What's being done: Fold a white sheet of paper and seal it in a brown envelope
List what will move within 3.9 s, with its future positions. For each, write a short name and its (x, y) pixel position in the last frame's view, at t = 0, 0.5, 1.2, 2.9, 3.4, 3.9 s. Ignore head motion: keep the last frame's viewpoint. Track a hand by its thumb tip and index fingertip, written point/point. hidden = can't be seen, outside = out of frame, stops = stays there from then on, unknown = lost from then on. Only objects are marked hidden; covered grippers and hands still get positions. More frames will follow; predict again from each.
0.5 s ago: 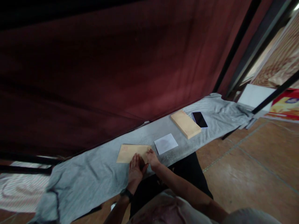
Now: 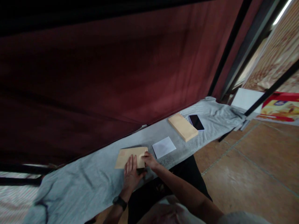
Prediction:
brown envelope: (132, 158) (158, 166) (166, 172) hidden hidden (168, 190)
left hand: (142, 170)/(135, 156) (158, 180)/(160, 158) (162, 182)/(168, 166) unknown

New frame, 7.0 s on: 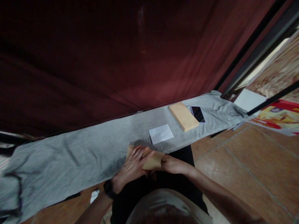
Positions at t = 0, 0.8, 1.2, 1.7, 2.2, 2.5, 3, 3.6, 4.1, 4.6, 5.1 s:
brown envelope: (147, 159) (132, 148) (130, 149) (131, 149) (131, 149) (132, 148) (132, 149) (137, 147) (138, 146) stops
folded white paper: (161, 134) (160, 134) (160, 133) (171, 128) (167, 137) (168, 131) (161, 142) (156, 141) (156, 141) (154, 139) (154, 138)
left hand: (144, 167)/(153, 152) (137, 154)/(136, 136) (137, 154)/(135, 137) (138, 153)/(135, 137) (137, 154)/(136, 137) (138, 155)/(136, 137) (139, 156)/(136, 137) (143, 156)/(141, 137) (143, 157)/(143, 136) (144, 154)/(146, 134) (145, 152)/(146, 133)
right hand: (157, 163)/(152, 162) (167, 135)/(171, 130) (169, 133)/(170, 132) (179, 132)/(180, 132) (173, 136)/(176, 136) (175, 134)/(174, 131) (169, 140)/(167, 142) (160, 141)/(158, 144) (156, 142)/(154, 145) stops

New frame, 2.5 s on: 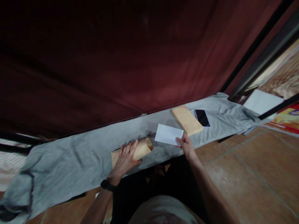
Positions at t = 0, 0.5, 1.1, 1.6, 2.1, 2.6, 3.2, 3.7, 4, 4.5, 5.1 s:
brown envelope: (133, 152) (132, 153) (138, 151) (139, 150) (140, 148) (139, 149) (139, 147) (139, 146) (139, 145) (142, 140) (146, 133)
folded white paper: (169, 135) (162, 147) (157, 146) (157, 145) (155, 143) (155, 142) (155, 140) (156, 141) (156, 140) hidden hidden
left hand: (139, 159)/(137, 141) (139, 160)/(137, 142) (144, 160)/(142, 141) (144, 162)/(144, 140) (145, 159)/(147, 138) (145, 157)/(146, 137) (146, 154)/(146, 136) (146, 153)/(147, 136) (146, 153)/(147, 136) (146, 149)/(149, 134) (139, 154)/(132, 144)
right hand: (176, 138)/(176, 135) (170, 145)/(168, 147) (161, 145)/(159, 149) (157, 146)/(155, 149) (156, 146)/(154, 150) (157, 145)/(154, 149) (157, 143)/(154, 144) (157, 143)/(155, 146) (157, 143)/(157, 143) (158, 141)/(158, 142) (159, 137)/(159, 138)

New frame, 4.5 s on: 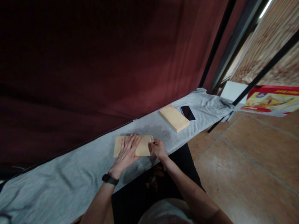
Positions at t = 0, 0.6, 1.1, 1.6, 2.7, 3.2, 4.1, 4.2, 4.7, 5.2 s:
brown envelope: (134, 146) (136, 138) (141, 139) (148, 138) (157, 131) (169, 124) (144, 132) (142, 134) stops
left hand: (139, 154)/(139, 138) (133, 161)/(125, 152) (134, 160)/(129, 151) (135, 161)/(132, 152) (139, 163)/(136, 152) (138, 161)/(135, 152) (138, 144)/(140, 144) (144, 141)/(146, 142) (144, 145)/(143, 144) (144, 145)/(142, 144)
right hand: (150, 144)/(150, 145) (150, 139)/(151, 141) (155, 141)/(156, 142) (164, 145)/(164, 146) (172, 142)/(172, 142) (181, 136)/(181, 136) (153, 140)/(155, 140) (152, 141)/(153, 140) (150, 142)/(151, 141) (150, 143)/(153, 143)

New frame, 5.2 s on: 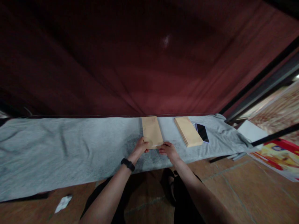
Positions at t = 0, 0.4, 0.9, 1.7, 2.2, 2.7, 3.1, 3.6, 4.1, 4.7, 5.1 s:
brown envelope: (152, 132) (156, 128) (159, 125) (153, 131) (153, 131) (155, 128) (156, 123) (154, 128) (153, 129) stops
left hand: (151, 143)/(149, 142) (151, 140)/(151, 138) (150, 138)/(150, 136) unknown
right hand: (159, 144)/(161, 146) (162, 142)/(163, 142) (162, 139)/(162, 139) (159, 146)/(159, 135) (160, 144)/(160, 135) (161, 137)/(161, 137) (161, 137)/(160, 136) (160, 141)/(159, 135) unknown

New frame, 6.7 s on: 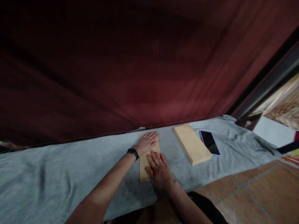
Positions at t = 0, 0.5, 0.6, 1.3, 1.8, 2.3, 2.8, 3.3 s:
left hand: (156, 142)/(158, 135) (156, 148)/(159, 140) (156, 151)/(159, 142) (156, 180)/(161, 165) (151, 185)/(157, 177) (150, 183)/(154, 178) (151, 176)/(153, 177) (151, 179)/(155, 178)
right hand: (147, 169)/(147, 156) (155, 162)/(150, 161) (159, 158)/(154, 158) (162, 156)/(158, 158) (161, 169)/(155, 165) (161, 178)/(157, 175) (162, 171)/(160, 174) (161, 167)/(156, 161)

